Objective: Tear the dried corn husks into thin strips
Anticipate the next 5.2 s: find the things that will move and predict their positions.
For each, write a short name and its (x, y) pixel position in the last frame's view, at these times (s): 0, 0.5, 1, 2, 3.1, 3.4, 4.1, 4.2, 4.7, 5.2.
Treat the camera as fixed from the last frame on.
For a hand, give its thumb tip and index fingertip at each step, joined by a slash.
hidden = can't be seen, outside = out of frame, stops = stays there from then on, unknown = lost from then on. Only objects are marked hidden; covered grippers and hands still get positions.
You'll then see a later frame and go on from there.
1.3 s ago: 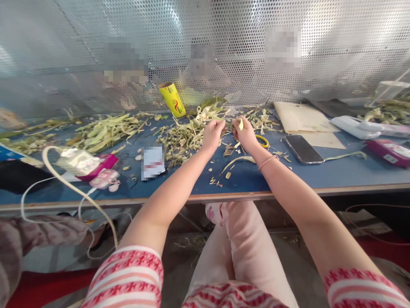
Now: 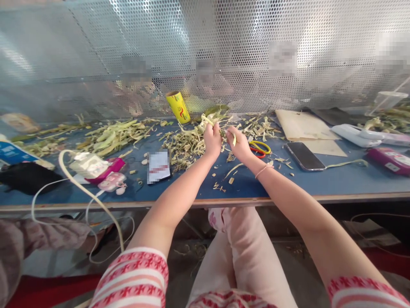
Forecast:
pale green corn husk strip: (224, 133) (227, 130) (230, 131) (237, 131) (228, 133) (228, 132) (230, 130) (230, 133) (227, 131) (233, 130)
left hand: (218, 119)/(217, 128) (225, 122)/(223, 129) (223, 121)/(223, 130) (237, 134)/(234, 141) (226, 129)/(221, 134) (225, 126)/(221, 132) (232, 128)/(224, 136) (230, 127)/(223, 135) (230, 129)/(221, 134) (231, 134)/(232, 135)

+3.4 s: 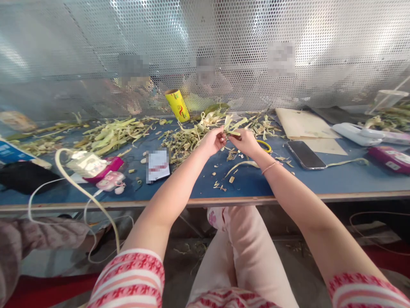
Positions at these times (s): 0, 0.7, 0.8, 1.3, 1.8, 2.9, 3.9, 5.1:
left hand: (226, 125)/(222, 131) (232, 127)/(225, 134) (231, 125)/(223, 133) (231, 127)/(222, 132) (232, 133)/(232, 133) (234, 139)/(230, 140) (233, 131)/(229, 135) (231, 136)/(229, 135)
right hand: (230, 137)/(235, 141) (231, 135)/(231, 138) (230, 136)/(232, 137) (231, 136)/(228, 134) (234, 129)/(238, 134) (232, 134)/(234, 134) (228, 133)/(234, 135) (230, 136)/(222, 126)

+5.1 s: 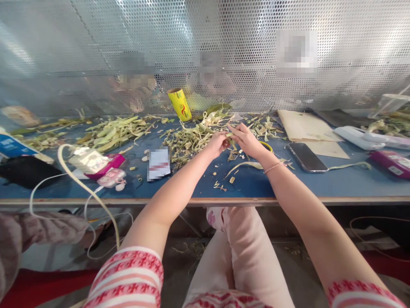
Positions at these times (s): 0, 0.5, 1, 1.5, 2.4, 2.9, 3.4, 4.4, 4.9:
left hand: (232, 136)/(231, 136) (229, 133)/(228, 134) (230, 133)/(230, 135) (230, 132)/(230, 135) (232, 130)/(230, 126) (231, 130)/(231, 126) (234, 131)/(234, 127) (232, 128)/(232, 126) (235, 128)/(232, 130)
right hand: (232, 136)/(224, 126) (234, 134)/(227, 133) (239, 135)/(234, 136) (241, 134)/(235, 135) (237, 129)/(235, 129) (239, 130)/(235, 128) (236, 130)/(239, 128) (230, 135)/(235, 131) (238, 122)/(240, 130)

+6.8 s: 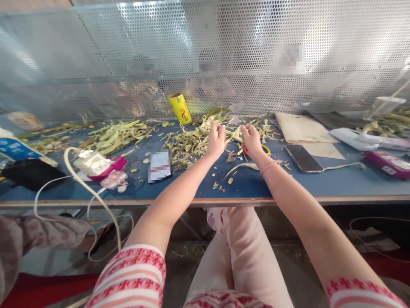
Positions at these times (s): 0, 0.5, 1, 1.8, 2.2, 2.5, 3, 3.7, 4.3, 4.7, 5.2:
left hand: (226, 122)/(225, 127) (226, 124)/(228, 129) (233, 125)/(231, 134) (224, 124)/(223, 129) (230, 128)/(228, 131) (232, 128)/(231, 134) (236, 135)/(235, 138) (221, 128)/(223, 131) (227, 128)/(228, 131) (220, 125)/(221, 131) (228, 126)/(227, 137)
right hand: (240, 121)/(241, 131) (235, 126)/(241, 137) (233, 132)/(238, 137) (229, 129)/(236, 138) (235, 128)/(241, 136) (237, 127)/(239, 135) (235, 131)/(241, 138) (227, 133)/(231, 137) (231, 127)/(232, 134) (229, 130)/(231, 137) (231, 132)/(235, 137)

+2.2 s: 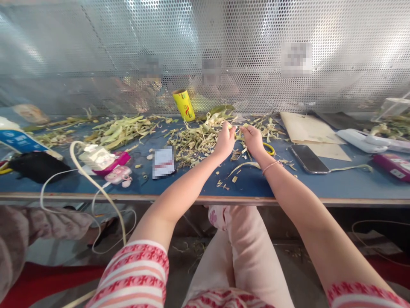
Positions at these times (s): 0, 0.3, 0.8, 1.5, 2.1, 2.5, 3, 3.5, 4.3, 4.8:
left hand: (235, 126)/(233, 129) (237, 126)/(236, 132) (241, 133)/(240, 136) (226, 126)/(228, 129) (233, 126)/(233, 129) (224, 123)/(226, 129) (233, 124)/(231, 135) (231, 126)/(231, 134) (234, 125)/(231, 134) (227, 126)/(225, 134)
right hand: (240, 126)/(245, 135) (243, 125)/(244, 134) (240, 129)/(246, 136) (232, 131)/(236, 135) (236, 125)/(237, 132) (234, 128)/(236, 135) (236, 130)/(240, 135) (234, 132)/(235, 136) (235, 129)/(240, 134) (231, 131)/(236, 134)

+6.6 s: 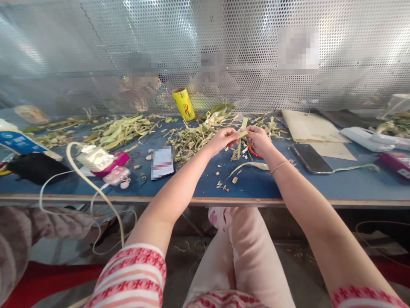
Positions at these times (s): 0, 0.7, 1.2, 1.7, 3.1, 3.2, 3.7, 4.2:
pale green corn husk strip: (242, 133) (241, 134) (233, 133) (232, 134) (236, 131) (236, 131) (237, 135) (238, 135)
left hand: (243, 132)/(237, 139) (246, 136)/(237, 139) (232, 123)/(229, 130) (234, 130)/(233, 132) (233, 132)/(231, 136) (233, 133)/(231, 137) (239, 140)/(238, 143) (241, 140)/(239, 136)
right hand: (238, 129)/(245, 133) (241, 126)/(244, 133) (238, 139)/(230, 134) (236, 136)/(230, 134) (239, 133)/(243, 130) (239, 132)/(241, 129) (238, 133)/(237, 134) (237, 132)/(241, 135)

